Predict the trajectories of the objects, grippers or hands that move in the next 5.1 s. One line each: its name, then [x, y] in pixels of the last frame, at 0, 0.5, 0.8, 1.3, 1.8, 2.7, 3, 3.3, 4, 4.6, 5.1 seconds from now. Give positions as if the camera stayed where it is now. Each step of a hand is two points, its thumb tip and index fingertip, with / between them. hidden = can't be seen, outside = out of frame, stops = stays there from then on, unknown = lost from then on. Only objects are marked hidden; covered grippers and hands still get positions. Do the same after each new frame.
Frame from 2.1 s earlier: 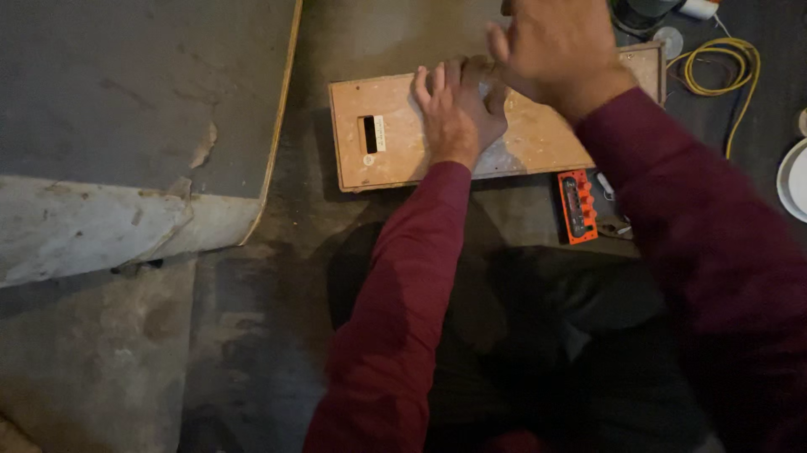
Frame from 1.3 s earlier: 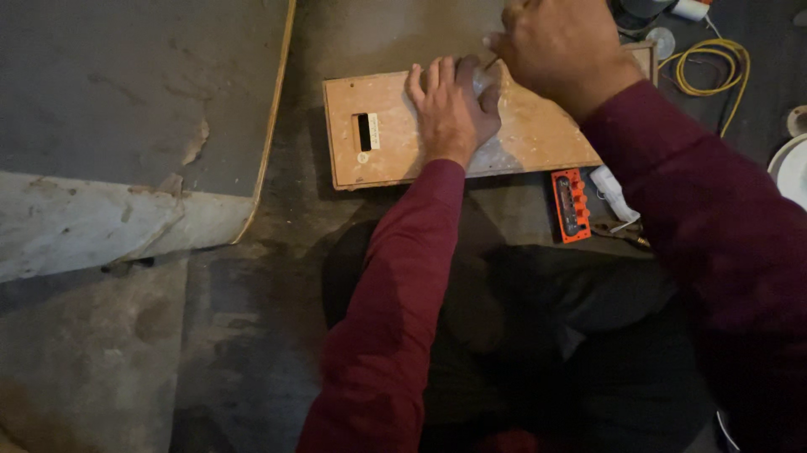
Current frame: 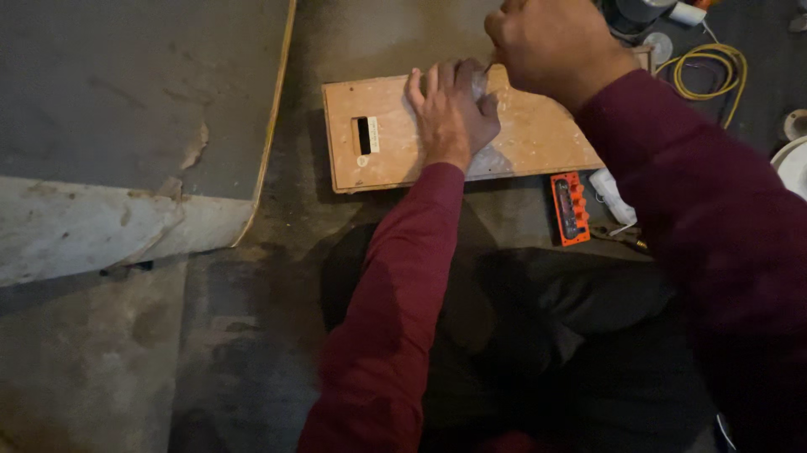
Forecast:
right hand: [496, 53]/[515, 37] [509, 67]/[526, 53] [512, 60]/[534, 63] [501, 69]/[517, 49] [518, 60]/[528, 53] [487, 60]/[513, 46] [516, 67]/[522, 53] [511, 69]/[514, 63] [500, 70]/[504, 62] [506, 61]/[508, 50] [506, 43]/[529, 38]

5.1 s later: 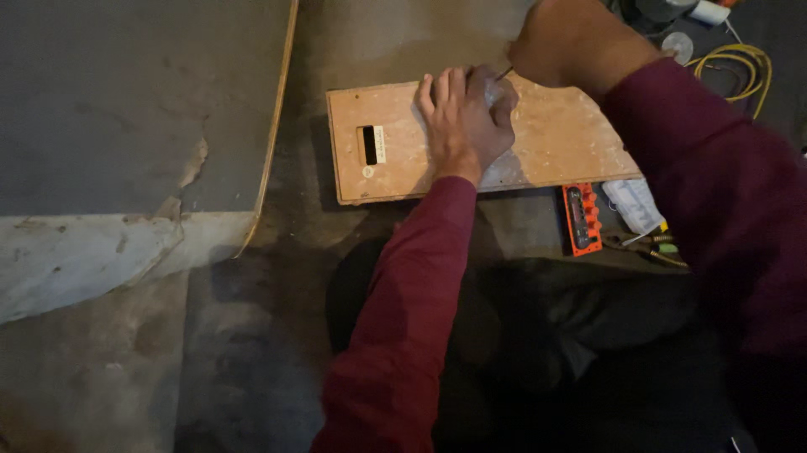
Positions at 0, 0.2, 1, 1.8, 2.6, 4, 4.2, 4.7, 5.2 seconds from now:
screwdriver with orange-red handle: [506, 73] [503, 79] [496, 80] [508, 81] [506, 78] hidden [496, 90] [530, 120] [561, 145]
left hand: [500, 107]/[480, 68] [503, 104]/[477, 71] [508, 111]/[487, 74] [503, 112]/[484, 75] [504, 109]/[489, 77] [508, 116]/[487, 77] [504, 117]/[485, 83] [499, 117]/[483, 79] [500, 127]/[490, 75]
right hand: [513, 51]/[536, 46] [516, 68]/[524, 56] [520, 75]/[509, 59] [528, 63]/[534, 54] [525, 77]/[526, 60] [512, 83]/[510, 70] [516, 86]/[512, 77] [502, 62]/[524, 48] [566, 155]/[569, 146]

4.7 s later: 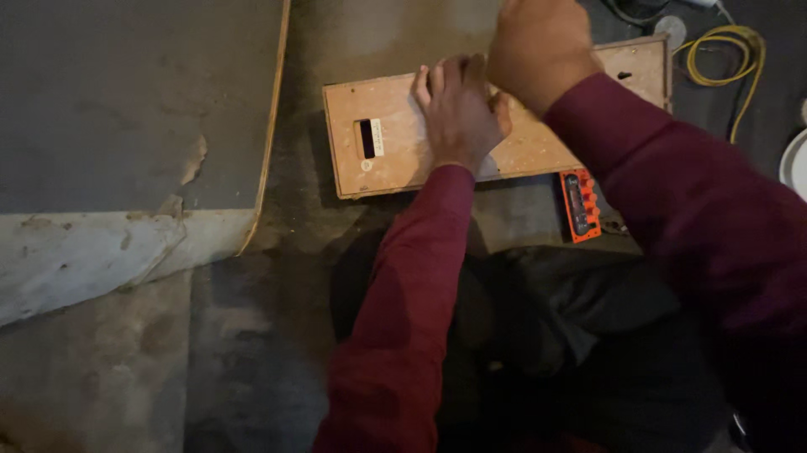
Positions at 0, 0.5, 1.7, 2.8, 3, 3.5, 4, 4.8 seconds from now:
screwdriver with orange-red handle: [527, 102] [559, 128] [503, 208] [512, 207] [537, 200] [546, 146] [509, 164] [504, 169]
left hand: [495, 100]/[478, 61] [496, 111]/[485, 57] [463, 209]/[460, 204] [491, 210]/[466, 198] [512, 198]/[494, 191] [497, 166]/[492, 156] [490, 172]/[479, 159] [477, 181]/[462, 168]
right hand: [497, 43]/[520, 27] [565, 137]/[569, 128] [500, 220]/[512, 207] [506, 215]/[515, 207] [531, 209]/[537, 201] [534, 166]/[538, 146] [505, 173]/[506, 162] [497, 177]/[503, 166]

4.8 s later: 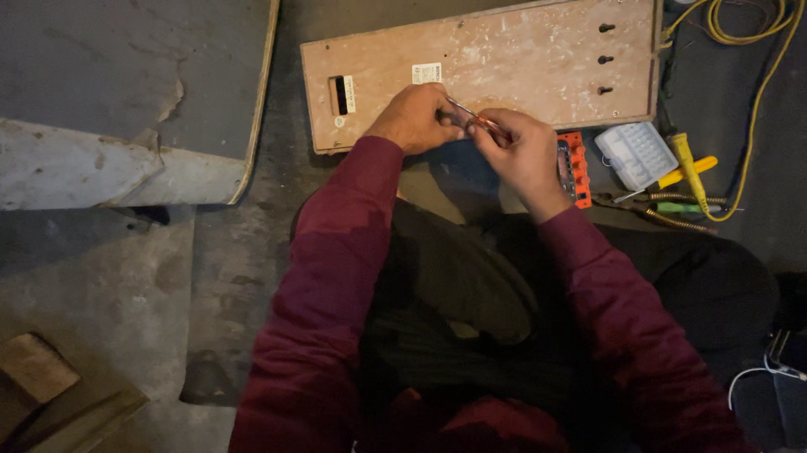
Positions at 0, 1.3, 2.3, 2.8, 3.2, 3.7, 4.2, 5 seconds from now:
screwdriver with orange-red handle: [482, 121] [480, 124] [502, 115] [499, 114] [479, 109] stops
left hand: [460, 137]/[446, 124] [460, 132]/[466, 115] [466, 130]/[470, 119] stops
right hand: [473, 129]/[480, 118] [477, 130]/[483, 110] [492, 119]/[504, 106] [489, 118]/[500, 103] [488, 112]/[477, 77] [483, 106]/[494, 91] [491, 104]/[500, 89] [486, 95]/[492, 85]

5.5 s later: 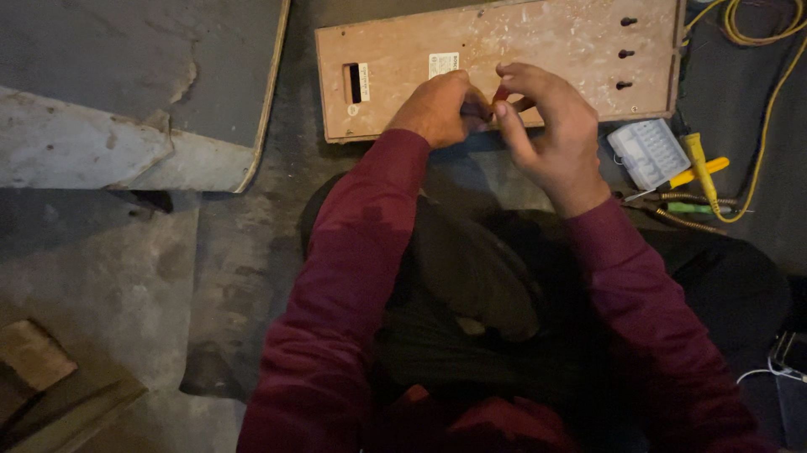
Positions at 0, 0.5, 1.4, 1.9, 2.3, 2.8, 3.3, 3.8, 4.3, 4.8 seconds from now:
screwdriver with orange-red handle: [499, 97] [499, 100] [500, 102] [504, 105] [501, 107] [500, 102] [497, 98] [473, 215] stops
left hand: [477, 129]/[484, 117] [471, 125]/[486, 113] [469, 129]/[484, 117] [474, 132]/[483, 117] [476, 122]/[486, 117] [472, 123]/[482, 111] [466, 124]/[480, 115] [471, 123]/[483, 110] [466, 114]/[478, 109] [469, 122]/[476, 113]
right hand: [504, 103]/[513, 82] [500, 105]/[514, 95] [502, 103]/[515, 92] [502, 104]/[515, 91] [496, 109]/[510, 97] [499, 111]/[516, 93] [506, 106]/[517, 95] [500, 121]/[495, 104] [484, 128]/[486, 117] [483, 129]/[484, 115]

